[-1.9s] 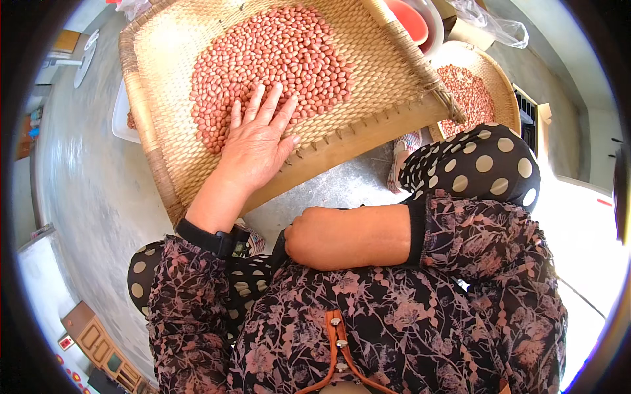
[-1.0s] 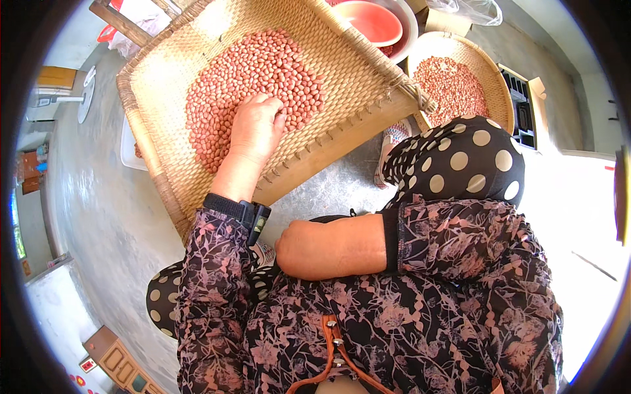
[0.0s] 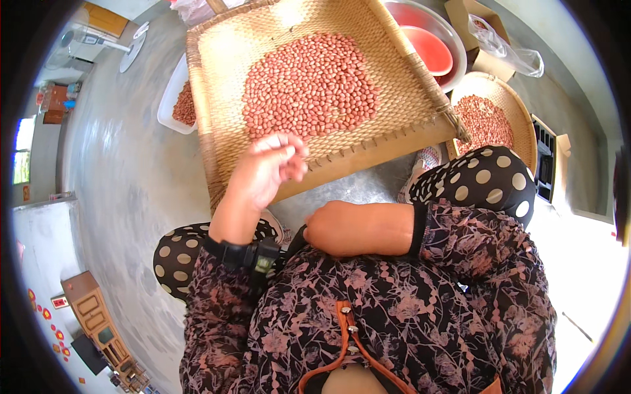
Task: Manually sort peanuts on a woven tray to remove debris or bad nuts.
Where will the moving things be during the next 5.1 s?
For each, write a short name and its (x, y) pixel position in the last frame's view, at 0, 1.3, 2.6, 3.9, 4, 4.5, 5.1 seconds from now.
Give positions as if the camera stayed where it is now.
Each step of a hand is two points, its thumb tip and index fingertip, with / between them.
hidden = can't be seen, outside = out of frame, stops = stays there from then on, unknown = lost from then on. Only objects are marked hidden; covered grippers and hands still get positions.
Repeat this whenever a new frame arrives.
left hand: (289, 148)/(300, 146) (293, 160)/(299, 160) (267, 117)/(269, 112) (260, 102)/(268, 101) (261, 106)/(270, 104) (256, 118)/(266, 111) (119, 117)/(126, 115)
right hand: (330, 246)/(325, 238) (332, 241)/(331, 237) (335, 236)/(336, 232) (336, 232)/(337, 228) (335, 233)/(336, 230) (327, 237)/(329, 232) (322, 252)/(325, 244)

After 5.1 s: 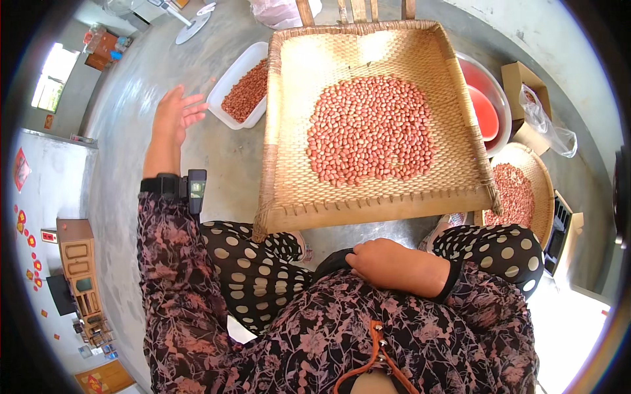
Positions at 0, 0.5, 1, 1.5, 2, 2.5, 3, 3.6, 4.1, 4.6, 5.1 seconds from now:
batch of shelled red peanuts: (369, 129) (369, 129) (379, 116) (376, 114) (376, 114) (383, 114) (380, 116) stops
left hand: (188, 88)/(192, 88) (279, 72)/(284, 72) (413, 98)/(399, 77) (424, 132)/(420, 102) (432, 138)/(432, 107) (411, 91)/(401, 64) (433, 114)/(430, 87) (380, 77)/(365, 61) (400, 146)/(394, 115) (400, 168)/(400, 136) (367, 125)/(357, 98)
right hand: (360, 270)/(363, 263) (368, 262)/(367, 258) (372, 256)/(371, 252) (371, 255)/(371, 251) (370, 253)/(371, 252) (376, 251)/(377, 248) (372, 254)/(374, 250) (370, 261)/(372, 258) stops

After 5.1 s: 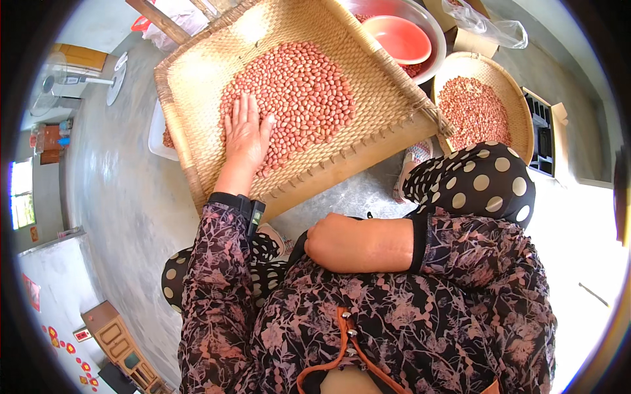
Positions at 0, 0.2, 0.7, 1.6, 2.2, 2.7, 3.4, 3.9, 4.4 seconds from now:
square woven tray: (289, 104) (289, 104) (289, 104) (289, 104) (296, 113) (285, 116) (261, 180) (258, 178) (267, 162)
batch of shelled red peanuts: (287, 102) (287, 103) (276, 107) (284, 113) (284, 113) (272, 124) (250, 191) (247, 179) (253, 163)
left hand: (270, 116)/(250, 95) (274, 102)/(251, 82) (338, 110)/(316, 79) (224, 118)/(201, 98) (205, 185)/(202, 175) (212, 221)/(210, 198) (219, 305)/(214, 279) (222, 308)/(219, 279) (242, 310)/(244, 278)
right hand: (326, 255)/(328, 251) (325, 254)/(328, 250) (322, 255)/(324, 250) (328, 261)/(330, 255) (325, 216)/(327, 203) (319, 224)/(321, 206) (329, 246)/(329, 235) (333, 224)/(323, 216) (332, 239)/(315, 215)

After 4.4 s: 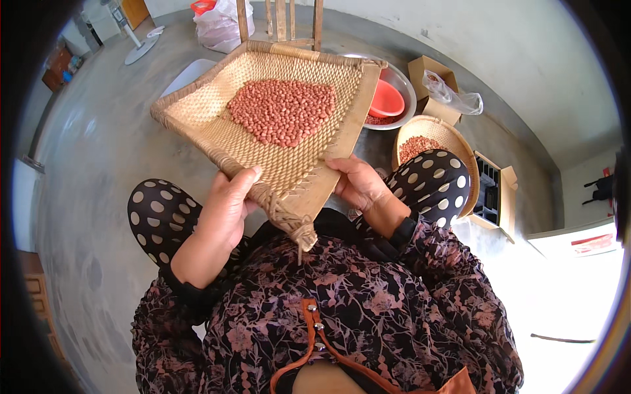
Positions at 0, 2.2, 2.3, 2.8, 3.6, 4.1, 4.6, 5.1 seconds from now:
square woven tray: (278, 130) (297, 97) (292, 92) hidden hidden hidden hidden (71, 42)
batch of shelled red peanuts: (282, 110) (289, 56) (284, 51) hidden hidden hidden hidden hidden
left hand: (254, 166)/(256, 161) (167, 99)/(174, 109) (159, 95)/(167, 108) unknown
right hand: (328, 155)/(318, 146) (403, 77)/(401, 99) (399, 71)/(399, 93) unknown

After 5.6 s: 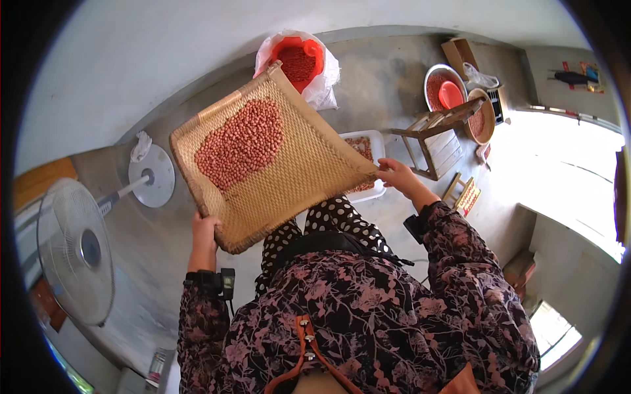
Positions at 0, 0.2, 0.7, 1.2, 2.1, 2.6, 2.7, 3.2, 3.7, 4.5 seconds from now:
square woven tray: (258, 158) (266, 122) (282, 83) (283, 75) (278, 70) (274, 75) (273, 82) (284, 100) (463, 176) (512, 223)
batch of shelled red peanuts: (240, 143) (246, 110) (270, 64) (277, 50) hidden hidden hidden hidden hidden hidden
left hand: (216, 219)/(213, 205) (212, 178)/(209, 166) (233, 124)/(228, 117) (235, 104)/(230, 100) (236, 85)/(228, 85) (228, 95)/(225, 94) (228, 110)/(225, 105) (207, 160)/(204, 136) (405, 179)/(405, 142) (442, 240)/(434, 236)
right hand: (376, 172)/(378, 163) (370, 154)/(372, 145) (370, 112)/(370, 107) (370, 108)/(370, 103) (367, 113)/(366, 108) (367, 111)/(363, 109) (366, 121)/(362, 120) (387, 146)/(382, 150) (458, 259)/(452, 254) (496, 256)/(493, 255)

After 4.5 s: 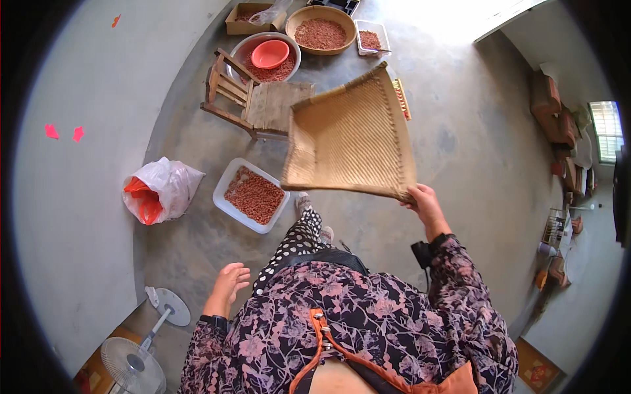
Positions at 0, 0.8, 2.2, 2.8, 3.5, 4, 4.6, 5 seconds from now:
square woven tray: (350, 138) (315, 129) (285, 132) stops
left hand: (241, 270)/(244, 266) (288, 252)/(289, 255) (350, 189)/(338, 185) (338, 181)/(337, 182) (324, 138)/(325, 140) (335, 156)/(335, 159) (358, 150)/(354, 153) (350, 154)/(345, 154)
right hand: (410, 189)/(405, 191) (382, 145)/(378, 148) (376, 107)/(370, 112) (412, 103)/(406, 110) (406, 112)/(387, 106) (413, 91)/(391, 84) (393, 79)/(394, 88) (371, 90)/(376, 99)

